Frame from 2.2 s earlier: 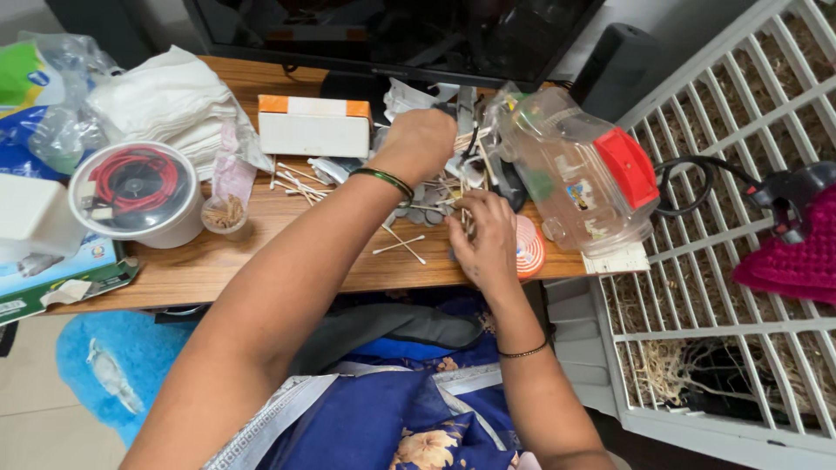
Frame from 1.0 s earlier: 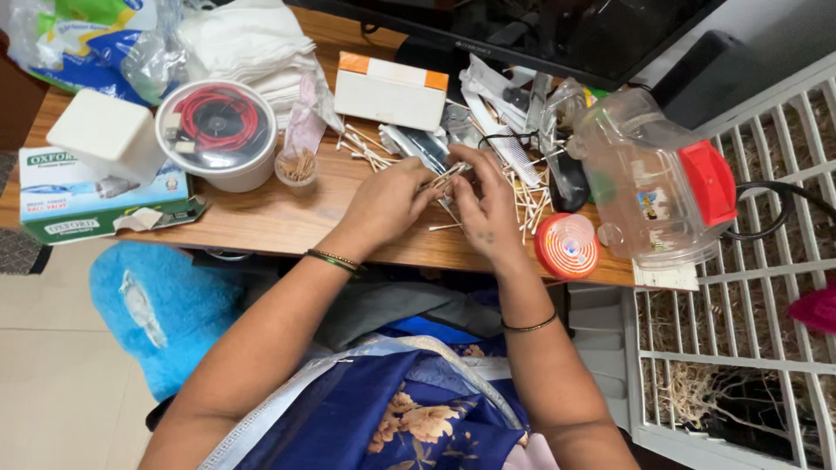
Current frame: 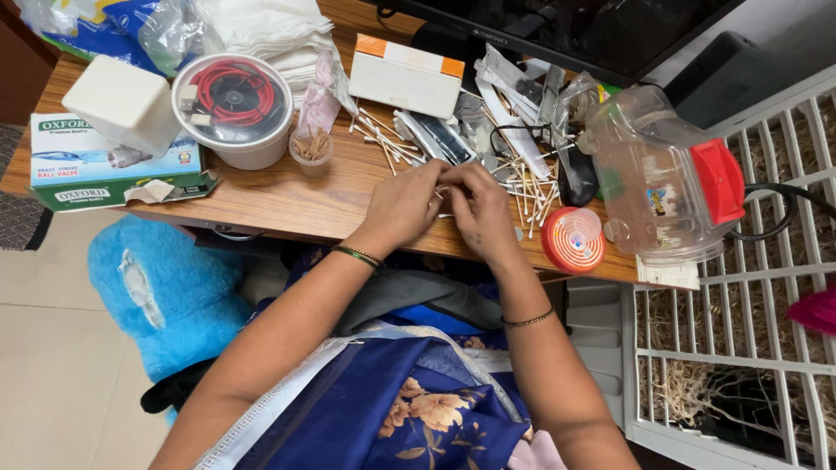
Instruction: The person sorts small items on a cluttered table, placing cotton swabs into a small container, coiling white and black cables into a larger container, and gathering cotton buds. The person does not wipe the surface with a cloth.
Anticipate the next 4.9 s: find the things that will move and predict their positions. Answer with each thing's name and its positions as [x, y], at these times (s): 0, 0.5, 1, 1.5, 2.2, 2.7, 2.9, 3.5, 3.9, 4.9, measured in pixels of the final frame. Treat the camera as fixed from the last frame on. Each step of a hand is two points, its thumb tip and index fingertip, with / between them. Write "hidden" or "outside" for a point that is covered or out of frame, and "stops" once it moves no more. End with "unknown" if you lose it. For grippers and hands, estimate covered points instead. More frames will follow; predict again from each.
bunch of wooden toothpicks and swabs: [439, 191] [420, 164] [420, 157] [418, 167] [422, 158] [397, 158] [388, 152] [391, 161] [394, 165] [400, 181]
left hand: [444, 193]/[443, 172] [432, 168]/[430, 150] [429, 167]/[429, 134] [421, 157]/[435, 137] [437, 174]/[448, 171] [410, 145]/[426, 149] [394, 132]/[412, 140] [380, 130]/[396, 144] [382, 128]/[401, 148] [394, 145]/[410, 155]
right hand: [454, 188]/[446, 177] [454, 185]/[455, 163] [448, 174]/[449, 160] [439, 178]/[443, 163] [437, 147]/[431, 146] [466, 100]/[472, 97] [424, 191]/[431, 190] [436, 164]/[435, 165] [411, 151]/[414, 143] [401, 211]/[413, 181]

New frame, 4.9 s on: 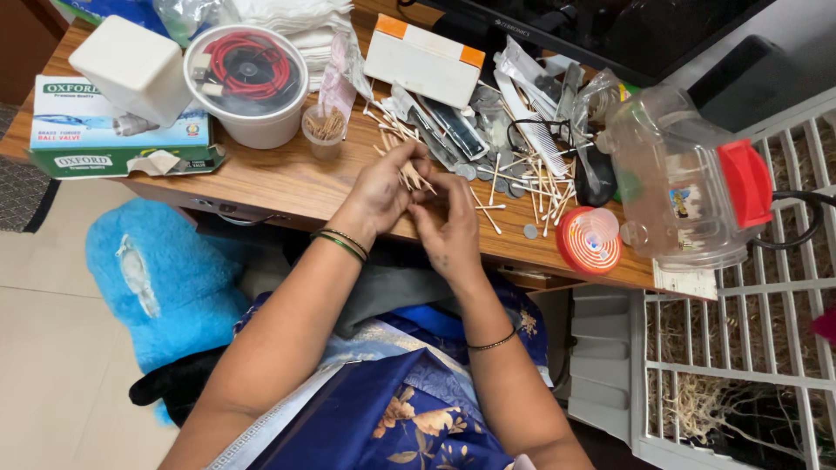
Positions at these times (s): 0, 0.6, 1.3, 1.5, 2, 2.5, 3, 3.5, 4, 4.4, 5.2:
bunch of wooden toothpicks and swabs: [413, 176] [421, 160] hidden hidden hidden hidden hidden hidden hidden hidden [404, 192]
left hand: [408, 140]/[425, 151] [433, 159]/[432, 154] [433, 174]/[404, 112] [436, 178]/[402, 113] [429, 176]/[389, 111] [434, 189]/[393, 108] [443, 194]/[421, 111] [421, 197]/[416, 184] [412, 196]/[410, 187] [405, 196]/[409, 183] [402, 200]/[400, 190]
right hand: [413, 207]/[427, 176] [450, 191]/[448, 153] [436, 216]/[413, 156] [440, 210]/[412, 156] [436, 196]/[418, 156] [422, 195]/[419, 178] [425, 193]/[424, 184] [431, 184]/[426, 176] [419, 190]/[409, 173] [432, 221]/[407, 165] [410, 195]/[410, 187]

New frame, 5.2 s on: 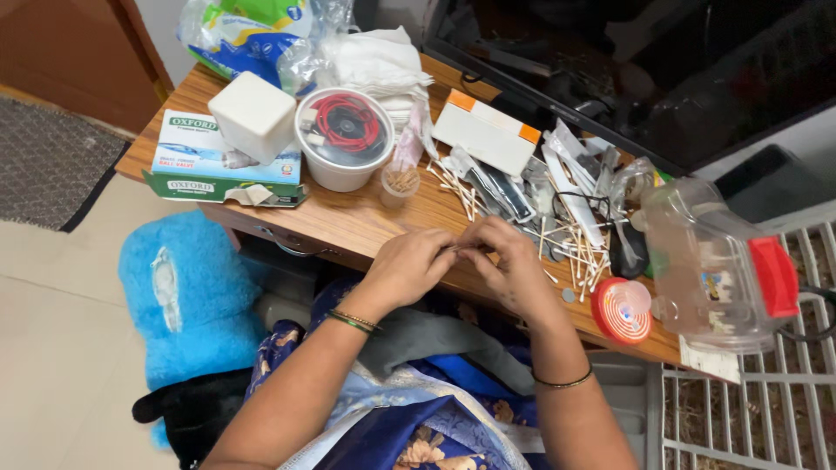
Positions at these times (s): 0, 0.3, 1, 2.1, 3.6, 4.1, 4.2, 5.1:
small clear toothpick container: [398, 184] [398, 184] [444, 222] [443, 228] [522, 234] [527, 241] stops
bunch of wooden toothpicks and swabs: [457, 248] [459, 224] [458, 214] hidden hidden hidden hidden hidden
left hand: [454, 255]/[451, 246] [425, 231]/[392, 197] [453, 238]/[442, 196] [455, 245]/[441, 193] [526, 252]/[527, 213] [530, 258]/[535, 217] [527, 260]/[532, 220] [522, 265]/[534, 223]
right hand: [464, 252]/[466, 245] [482, 224]/[479, 219] [484, 214]/[482, 208] [448, 254]/[460, 197] [579, 254]/[573, 250] [566, 246]/[566, 241] [576, 237]/[578, 232] [575, 244]/[575, 240]

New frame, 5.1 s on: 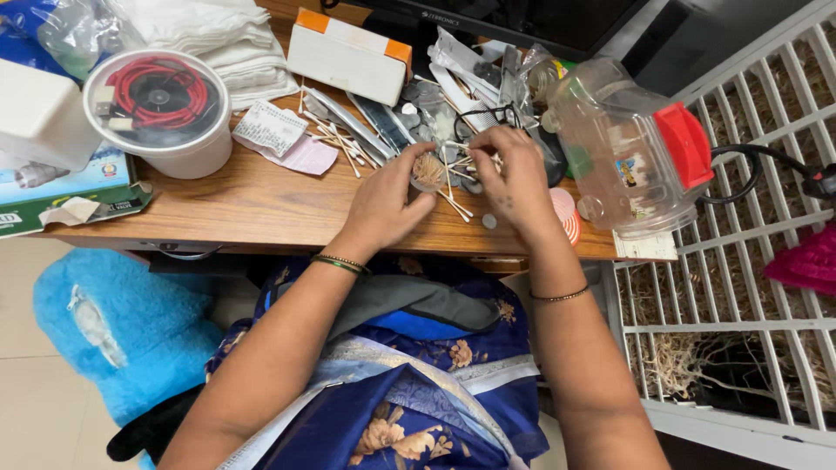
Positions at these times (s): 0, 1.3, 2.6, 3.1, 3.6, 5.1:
single wooden toothpick: hidden hidden [460, 134] [428, 145] hidden hidden
left hand: [429, 194]/[428, 144] [428, 192]/[425, 137] [420, 167]/[416, 141] [402, 145]/[404, 134] [428, 159]/[420, 159] [443, 195]/[443, 152]
right hand: [476, 154]/[476, 149] [472, 164]/[468, 150] [482, 124]/[482, 121] [441, 155]/[443, 149] [445, 185]/[445, 172] [508, 171]/[515, 160]

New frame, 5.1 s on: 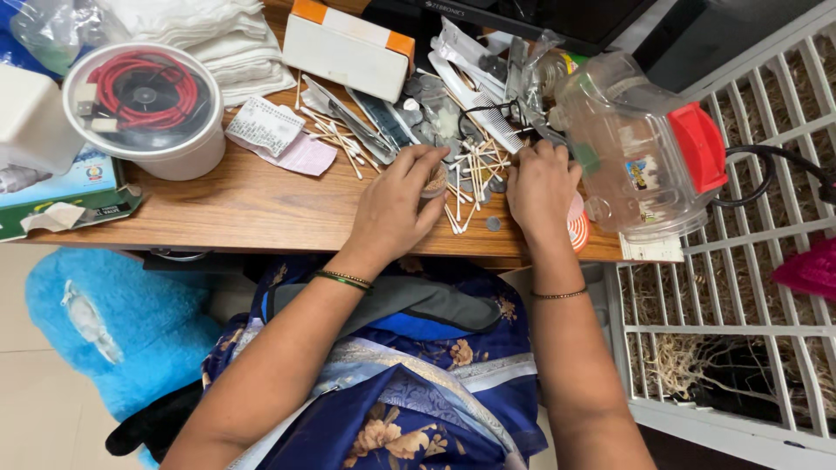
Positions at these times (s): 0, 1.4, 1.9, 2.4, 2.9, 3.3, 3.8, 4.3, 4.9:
single wooden toothpick: hidden hidden [512, 140] [456, 159] [448, 163] [432, 173] hidden hidden hidden
left hand: [444, 195]/[445, 150] [445, 200]/[445, 150] [439, 200]/[440, 143] [451, 187]/[432, 131] [442, 179]/[442, 156] [446, 193]/[437, 149] [442, 191]/[440, 143] [445, 202]/[420, 126] [453, 207]/[442, 148]
right hand: [513, 168]/[520, 157] [508, 159]/[508, 152] [532, 148]/[536, 148] [488, 160]/[488, 154] [473, 156]/[471, 150] [447, 174]/[445, 161] [465, 184]/[464, 179] [445, 161]/[439, 134] [519, 170]/[509, 151]

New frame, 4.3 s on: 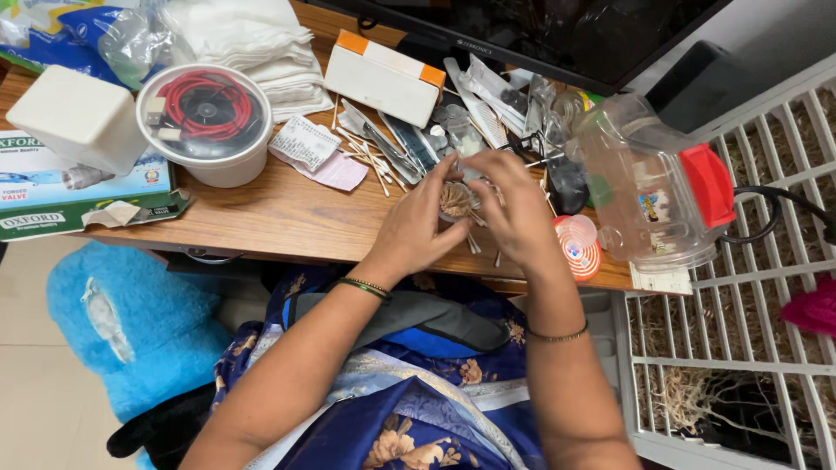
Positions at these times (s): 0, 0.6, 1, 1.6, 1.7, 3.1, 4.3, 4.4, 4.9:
single wooden toothpick: hidden hidden [510, 175] [472, 201] [464, 203] hidden hidden hidden hidden
single wooden toothpick: hidden hidden hidden hidden hidden hidden [495, 187] [499, 188] [475, 204]
left hand: [467, 223]/[449, 152] [474, 228]/[468, 174] [473, 226]/[468, 177] [467, 226]/[463, 164] [463, 228]/[462, 165] [464, 226]/[458, 160] [474, 233]/[465, 166] stops
right hand: [472, 185]/[467, 161] [534, 199]/[525, 181] [521, 193]/[525, 192] [508, 203]/[507, 201] [489, 200]/[484, 191] [466, 221]/[457, 205] [521, 207]/[529, 200] [531, 200]/[539, 197] [504, 205]/[497, 196]

